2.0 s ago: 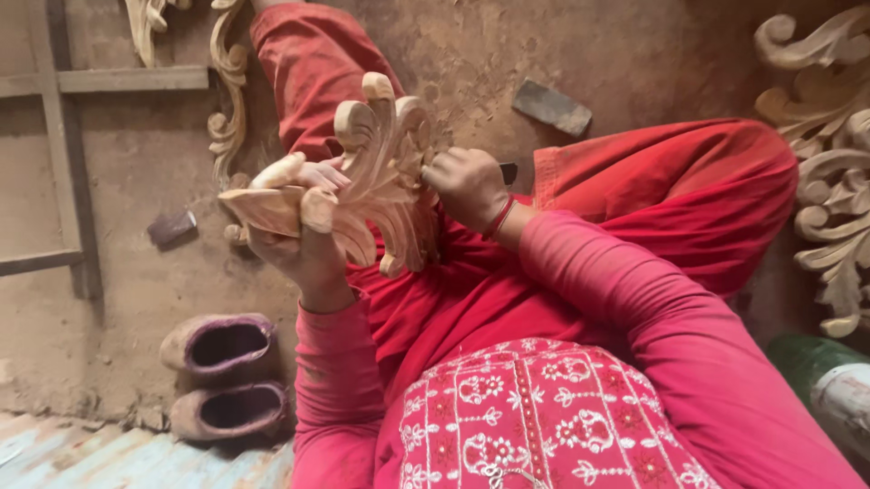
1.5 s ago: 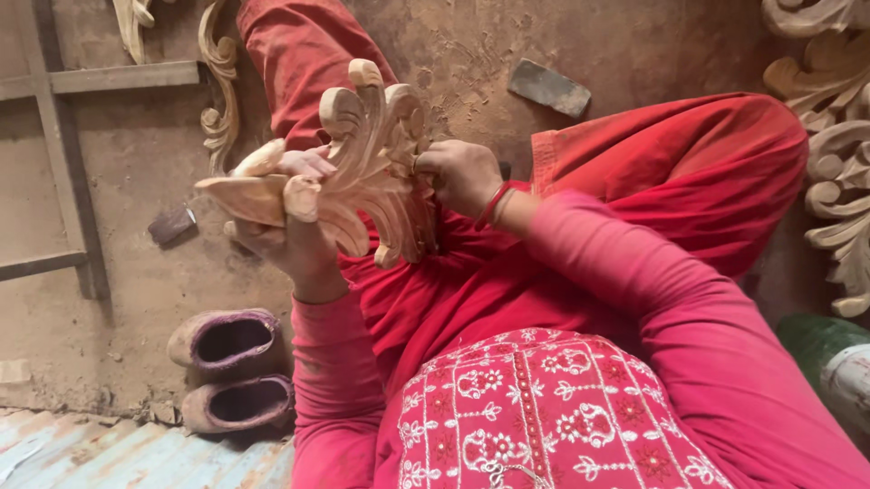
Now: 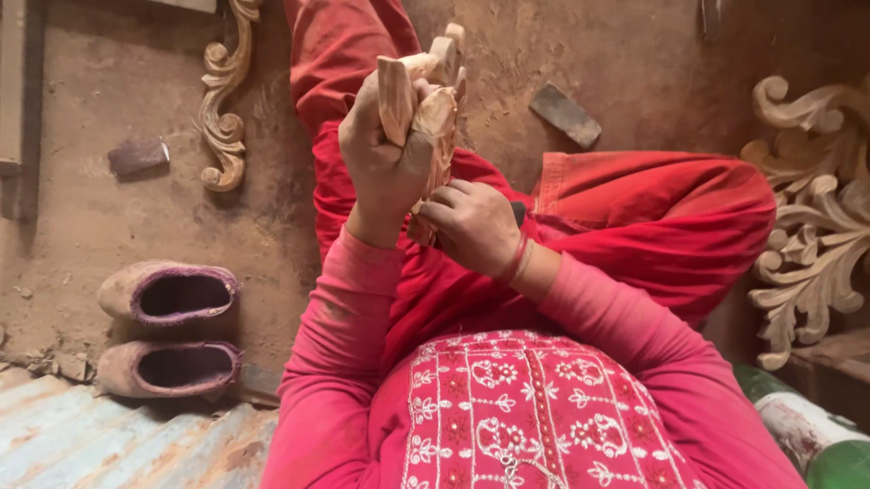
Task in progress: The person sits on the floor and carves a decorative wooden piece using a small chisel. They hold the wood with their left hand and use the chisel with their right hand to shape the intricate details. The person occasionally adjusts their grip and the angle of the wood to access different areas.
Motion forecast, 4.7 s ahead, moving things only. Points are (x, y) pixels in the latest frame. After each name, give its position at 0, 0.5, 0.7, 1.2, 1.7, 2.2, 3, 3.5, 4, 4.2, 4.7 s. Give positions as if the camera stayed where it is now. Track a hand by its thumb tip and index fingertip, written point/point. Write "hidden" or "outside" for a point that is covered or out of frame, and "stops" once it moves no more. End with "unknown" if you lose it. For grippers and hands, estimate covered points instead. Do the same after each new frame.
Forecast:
carved wooden leaf ornament: (430, 129) (422, 121) (443, 105) (464, 93) (473, 84) (437, 97) (440, 147) (448, 169) (451, 165) (442, 182) (457, 163)
small dark metal chisel: (515, 213) (432, 211) hidden hidden hidden hidden (458, 200) (459, 190) (458, 189) hidden hidden
left hand: (425, 109)/(403, 72) (450, 98)/(432, 66) (480, 100)/(460, 62) (490, 97)/(464, 60) (507, 92)/(477, 53) (474, 77)/(453, 47) (489, 53)/(474, 51) (513, 51)/(491, 52) (517, 47)/(497, 47) (530, 49)/(503, 46) (527, 69)/(505, 57)
right hand: (433, 232)/(421, 215) (441, 225)/(428, 214) (446, 218)/(435, 208) (448, 235)/(442, 230) (452, 231)/(439, 219) (457, 225)/(442, 209) (451, 206)/(426, 195) (461, 207)/(435, 190) (469, 204)/(455, 188) (472, 196)/(452, 178) (476, 189)/(458, 177)

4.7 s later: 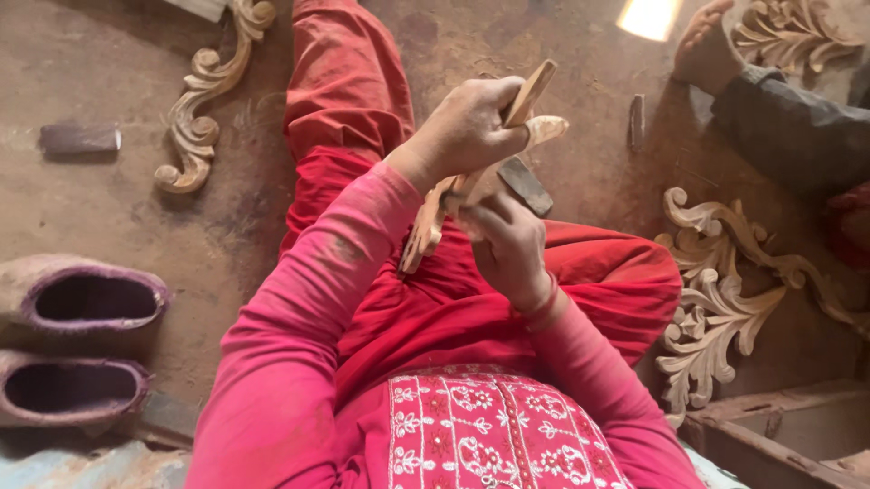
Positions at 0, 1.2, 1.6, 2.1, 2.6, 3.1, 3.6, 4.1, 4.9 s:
carved wooden leaf ornament: (455, 187) (414, 139) (252, 136) (274, 176) (293, 159) (317, 165) (351, 155) (413, 143) (437, 137)
small dark metal chisel: hidden (482, 214) (521, 205) (453, 224) (478, 232) (481, 215) (474, 189) (467, 166) (451, 155)
left hand: (533, 124)/(515, 111) (441, 38)/(451, 46) (5, 116)/(47, 106) (22, 158)/(78, 148) (22, 125)/(84, 77) (115, 101)/(100, 82) (280, 117)/(265, 107) (393, 99)/(380, 90) (422, 108)/(420, 102)
right hand: (475, 210)/(463, 196) (489, 243)/(488, 234) (521, 224)/(518, 212) (465, 229)/(452, 218) (495, 203)/(479, 193) (503, 183)/(489, 183) (491, 176)/(488, 168) (458, 169)/(470, 153) (444, 162)/(442, 156)

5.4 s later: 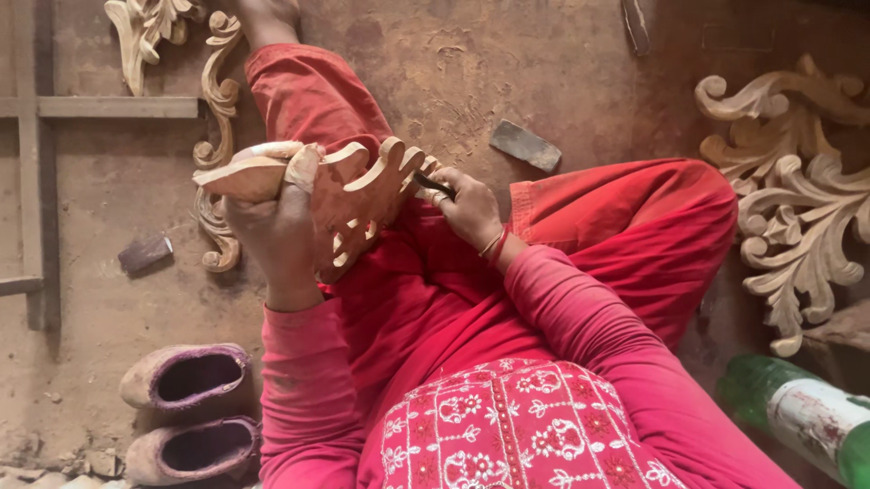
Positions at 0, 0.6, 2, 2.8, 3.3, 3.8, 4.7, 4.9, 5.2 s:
carved wooden leaf ornament: (347, 197) (331, 195) (343, 181) (341, 187) (352, 180) (352, 183) (359, 184) stops
small dark metal chisel: (435, 185) (419, 166) (410, 173) (412, 185) (401, 179) hidden hidden hidden hidden
left hand: (308, 153)/(295, 149) (312, 146)/(305, 149) (345, 138)/(332, 133) (318, 129)/(306, 129) (322, 121)/(311, 123) (333, 123)/(320, 123) (334, 121)/(321, 118) stops
right hand: (429, 191)/(434, 176) (412, 172)/(417, 165) (401, 171)/(408, 167) (411, 182)/(422, 182) (399, 176)/(408, 177) (386, 174)/(387, 174) (400, 195)/(405, 204) (398, 188)/(403, 188) (398, 188)/(402, 181)

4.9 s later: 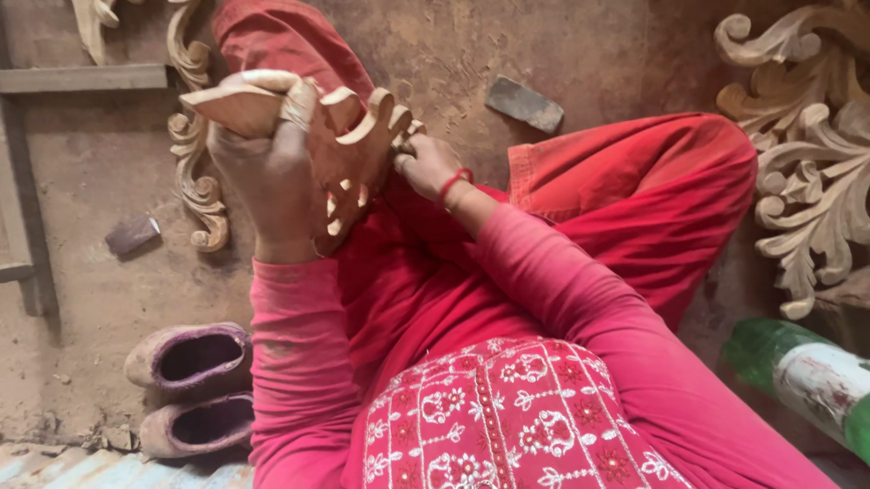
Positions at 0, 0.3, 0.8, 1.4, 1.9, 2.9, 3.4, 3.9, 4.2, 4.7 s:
carved wooden leaf ornament: (340, 156) (340, 159) (339, 141) (345, 151) (341, 153) (360, 151) (275, 214) (271, 218) (268, 207) (237, 219)
small dark metal chisel: hidden hidden hidden (412, 174) (416, 149) (408, 165) (403, 174) (380, 219) stops
left hand: (303, 87)/(289, 86) (300, 86)/(286, 83) (308, 81)/(298, 79) (299, 76)/(287, 77) (293, 83)/(281, 80) (306, 91)/(297, 90) (58, 292)/(90, 270) (91, 275)/(97, 269) (101, 265)/(130, 251) (109, 306)/(139, 292)
right hand: (393, 158)/(398, 158) (392, 158)/(397, 150) (394, 150)/(400, 143) (419, 182)/(423, 178) (423, 160)/(429, 153) (402, 142)/(403, 137) (405, 182)/(407, 176) (378, 229)/(384, 221) (381, 234)/(389, 225) (384, 234)/(390, 221)

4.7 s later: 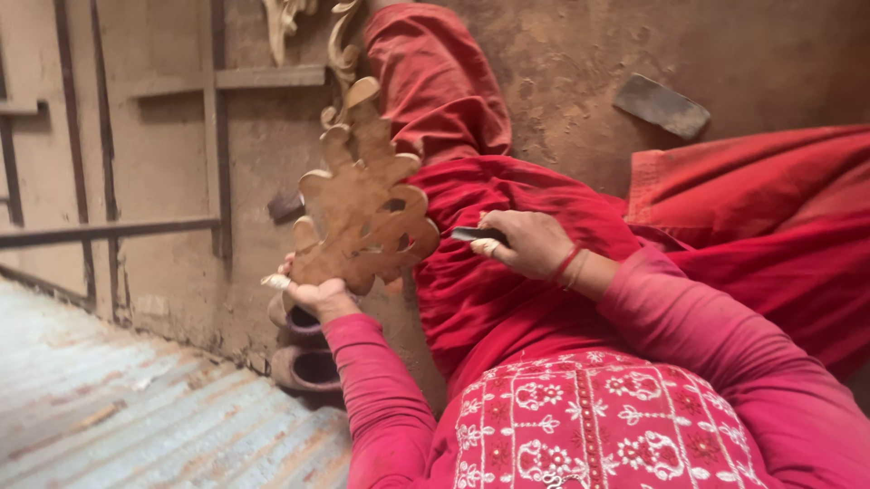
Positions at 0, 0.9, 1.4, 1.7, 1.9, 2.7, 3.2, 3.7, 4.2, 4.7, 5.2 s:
carved wooden leaf ornament: (353, 211) (344, 229) (325, 230) (320, 213) (326, 212) (348, 169) (465, 88) (423, 131) (475, 99) (477, 106) (477, 95)
small dark metal chisel: (476, 235) (491, 222) (487, 214) (486, 208) (488, 210) (524, 145) (541, 69) (550, 81) hidden hidden hidden
left hand: (257, 276)/(277, 266) (246, 283)/(240, 264) (309, 281)/(241, 245) (300, 257)/(253, 248) (297, 249)/(258, 245) (317, 153)/(289, 138) (460, 40)/(459, 6) (572, 29)/(552, 14) (630, 35)/(621, 31) (619, 39)/(610, 40) (604, 27)/(596, 26)
right hand: (474, 246)/(483, 232) (486, 233)/(497, 215) (483, 226)/(494, 206) (483, 219)/(492, 204) (486, 220)/(493, 204) (521, 166)/(523, 128) (530, 82)/(545, 37) (539, 80)/(561, 53) (535, 103)/(546, 84) (520, 118)/(530, 119) (526, 105)/(529, 113)

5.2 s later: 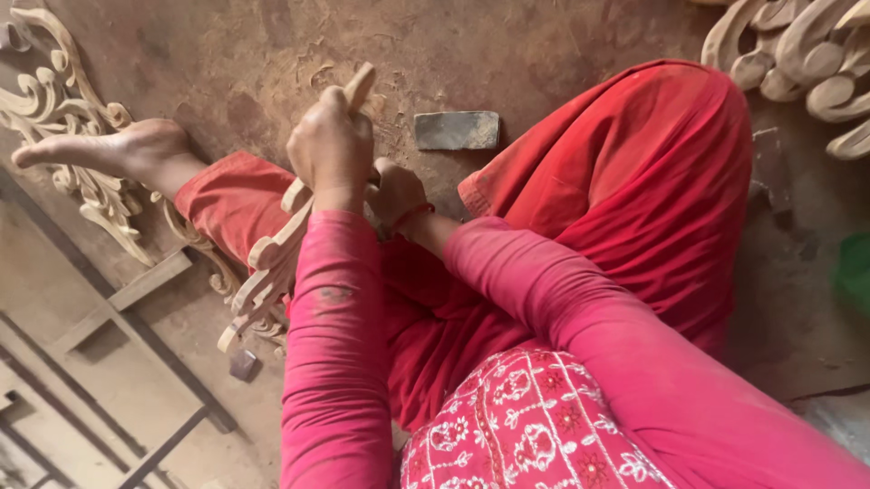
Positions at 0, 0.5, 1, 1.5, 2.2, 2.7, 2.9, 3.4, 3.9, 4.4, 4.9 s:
carved wooden leaf ornament: (292, 224) (288, 219) (285, 216) (283, 221) (285, 230) (286, 225) (284, 222) (284, 226) (285, 223) (235, 276) outside
small dark metal chisel: hidden (368, 179) (365, 179) (363, 179) (373, 184) (370, 167) (379, 175) (380, 168) (380, 161) (381, 93) (408, 92)
left hand: (351, 106)/(345, 110) (358, 106)/(341, 110) (347, 108)/(338, 106) (348, 109)/(337, 108) (355, 104)/(342, 108) (354, 109)/(344, 107) (353, 109)/(341, 105) (356, 105)/(341, 106) (352, 104)/(343, 105) (277, 151)/(269, 140) outside
right hand: (359, 182)/(371, 180) (359, 184)/(369, 181) (362, 180)/(368, 177) (371, 183)/(374, 179) (353, 181)/(367, 179) (358, 182)/(353, 180) (362, 191)/(360, 187) (369, 184)/(377, 179) (359, 161)/(371, 152) (354, 96)/(360, 77) (398, 80)/(396, 56)

